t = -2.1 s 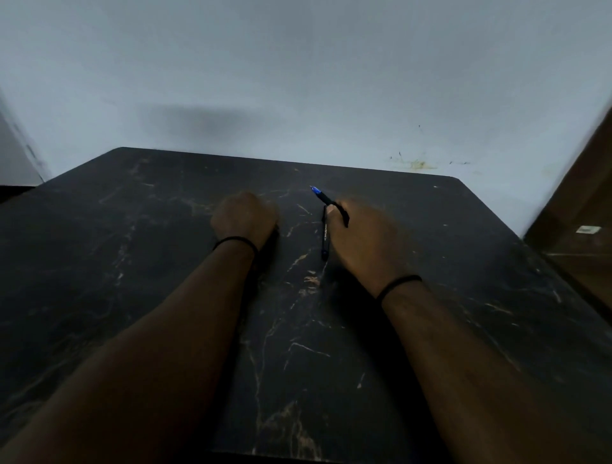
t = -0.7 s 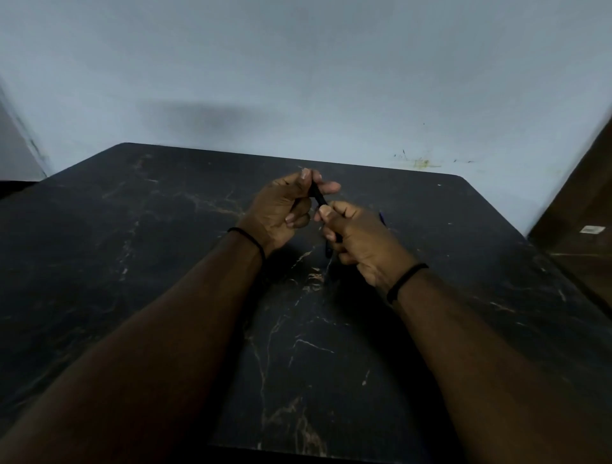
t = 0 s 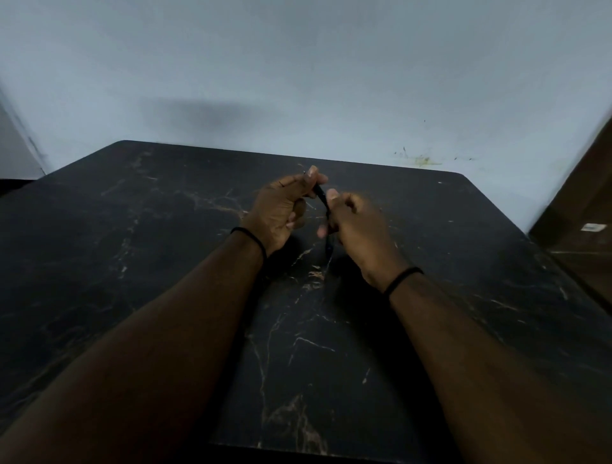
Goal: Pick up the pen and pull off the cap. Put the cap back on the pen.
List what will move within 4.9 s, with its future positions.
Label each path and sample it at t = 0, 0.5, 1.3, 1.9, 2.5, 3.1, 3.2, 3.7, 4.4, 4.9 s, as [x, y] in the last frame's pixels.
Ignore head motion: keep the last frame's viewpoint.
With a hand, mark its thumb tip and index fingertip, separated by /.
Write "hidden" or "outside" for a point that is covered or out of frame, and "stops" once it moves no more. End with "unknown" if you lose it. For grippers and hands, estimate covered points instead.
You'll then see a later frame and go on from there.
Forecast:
black pen barrel: [332, 211] [334, 213] [335, 213] [336, 212] [333, 211] [368, 199] [368, 199] [377, 194] [346, 193] [336, 187]
blue ink refill: hidden hidden hidden hidden hidden [354, 176] [353, 176] [369, 170] [404, 157] [398, 171]
left hand: [312, 173]/[323, 183] [313, 174]/[324, 185] [313, 174]/[324, 186] [314, 174]/[324, 187] [307, 171]/[316, 186] [300, 192]/[286, 213] [296, 200]/[289, 211] [333, 179]/[321, 190] [346, 201]/[337, 209] [337, 193]/[323, 206]
right hand: [329, 192]/[324, 207] [330, 193]/[324, 209] [322, 209]/[329, 212] [319, 213]/[333, 207] [327, 205]/[325, 215] [354, 183]/[358, 193] [353, 183]/[356, 193] [366, 174]/[369, 182] [408, 155]/[407, 156] [399, 163]/[401, 170]

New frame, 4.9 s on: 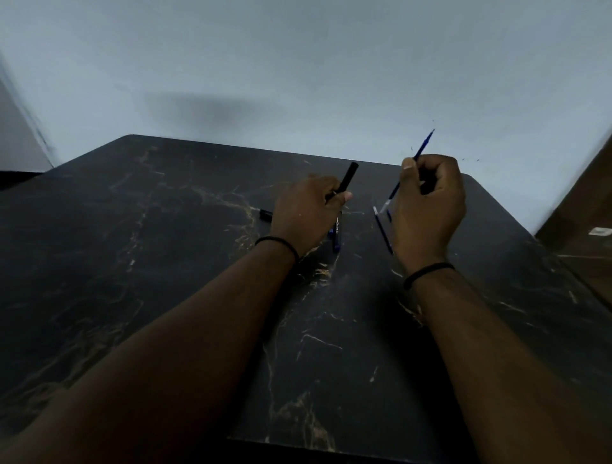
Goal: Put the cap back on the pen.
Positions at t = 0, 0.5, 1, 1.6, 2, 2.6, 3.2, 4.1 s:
blue ink refill: [408, 170] [410, 187] [408, 175] [389, 192] [383, 201] [373, 215] stops
right hand: [409, 162]/[411, 169] [411, 187]/[412, 195] [409, 177]/[408, 185] [392, 191]/[381, 191] [381, 208]/[387, 208] [372, 220]/[377, 222] [373, 223]/[378, 227] [373, 221]/[379, 228]

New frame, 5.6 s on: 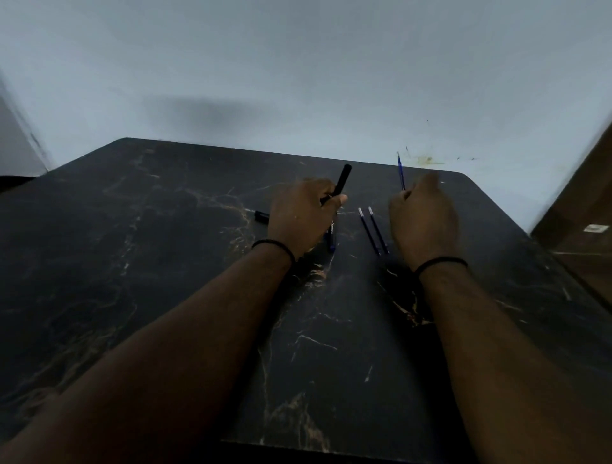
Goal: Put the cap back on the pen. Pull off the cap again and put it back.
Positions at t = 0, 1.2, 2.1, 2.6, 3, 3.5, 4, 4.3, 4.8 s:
black pen barrel: [339, 186] [346, 191] [363, 202] [362, 205] [362, 206] [362, 207] [351, 220] [343, 227] [343, 228]
black pen grip with blue tip: hidden hidden [325, 228] [325, 228] [325, 231] [310, 201] [295, 171] [293, 179] [306, 182]
blue ink refill: [402, 180] [396, 152] [374, 162] [368, 163] [367, 163] [367, 163] [338, 183] [319, 203] [321, 203]
left hand: [341, 193]/[328, 208] [344, 194]/[343, 190] [287, 193]/[272, 202] [320, 194]/[296, 213] [330, 210]/[306, 213] [320, 212]/[304, 217] [294, 172]/[300, 172] [283, 171]/[299, 180] [297, 172]/[308, 182]
right hand: [409, 196]/[413, 197] [381, 162]/[389, 158] [364, 178]/[364, 185] [362, 180]/[363, 185] [361, 181]/[363, 185] [362, 180]/[362, 185] [338, 194]/[341, 204] [325, 212]/[330, 221] [326, 214]/[334, 224]

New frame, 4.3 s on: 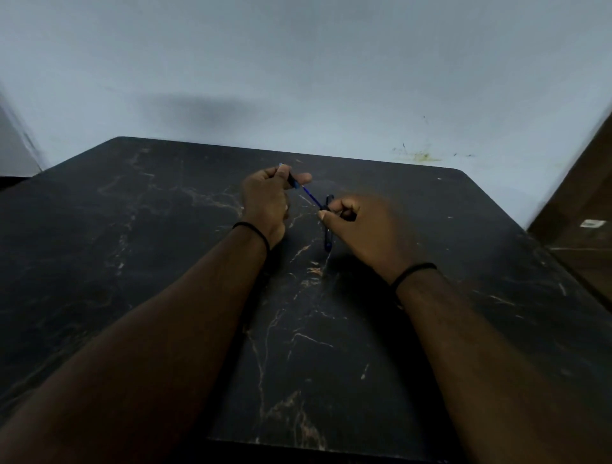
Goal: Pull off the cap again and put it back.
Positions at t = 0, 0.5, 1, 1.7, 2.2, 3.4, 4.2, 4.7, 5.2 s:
black pen barrel: [339, 225] [340, 225] [348, 207] [348, 205] [351, 204] [352, 202] [350, 204] stops
black pen grip with blue tip: [289, 177] [302, 180] [320, 185] [322, 187] [324, 188] stops
left hand: [279, 169]/[295, 178] [293, 170]/[304, 180] [317, 173]/[314, 185] [320, 177]/[318, 189] [324, 179]/[323, 192] stops
right hand: [321, 210]/[326, 219] [322, 211]/[331, 222] [331, 203]/[336, 209] [334, 207]/[342, 203] [339, 204]/[344, 204] [341, 199]/[344, 209] [344, 197]/[346, 214] [342, 198]/[345, 215] [335, 206]/[343, 206]

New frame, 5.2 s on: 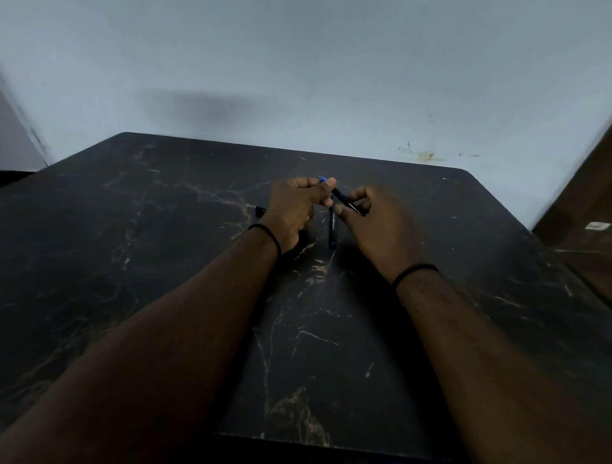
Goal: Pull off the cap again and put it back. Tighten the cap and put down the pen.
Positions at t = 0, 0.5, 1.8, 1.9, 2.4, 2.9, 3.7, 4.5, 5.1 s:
black pen grip with blue tip: [332, 188] [331, 187] [326, 185] [320, 182] [322, 174] [322, 178] [318, 188] [312, 193] hidden
black pen cap: [260, 211] [260, 211] [260, 211] [260, 211] hidden hidden [291, 183] [287, 175] [309, 189]
left hand: [330, 181]/[332, 192] [330, 181]/[331, 192] [321, 180]/[329, 184] [314, 178]/[323, 179] [290, 154]/[298, 175] [275, 199]/[263, 200] [293, 188]/[301, 180] [285, 169]/[292, 177] [295, 171]/[305, 181]
right hand: [340, 204]/[348, 204] [343, 209]/[353, 200] [339, 202]/[338, 210] [338, 202]/[337, 209] [344, 197]/[344, 205] [343, 199]/[343, 207] [343, 204]/[342, 210] [336, 208]/[335, 211] [339, 205]/[338, 204]

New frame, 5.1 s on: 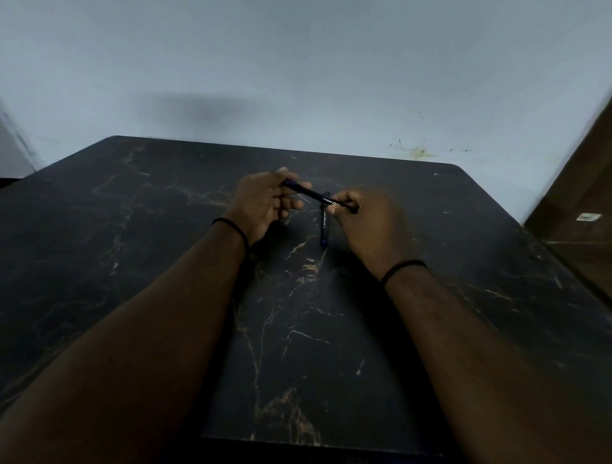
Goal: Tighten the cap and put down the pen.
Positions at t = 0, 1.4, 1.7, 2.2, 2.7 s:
black pen barrel: [336, 202] [330, 204] [339, 209] [342, 219] [332, 215]
black pen cap: [298, 188] [300, 187] [326, 183] [338, 204] [328, 200]
black capped pen with blue end: [324, 221] [324, 221] [324, 221] [319, 204] [313, 203]
left hand: [284, 170]/[295, 180] [291, 179]/[306, 174] [297, 173]/[302, 182] [322, 206]/[305, 219] [317, 203]/[300, 220]
right hand: [329, 204]/[328, 203] [320, 203]/[320, 212] [333, 206]/[342, 219] [336, 216]/[348, 229] [325, 209]/[337, 218]

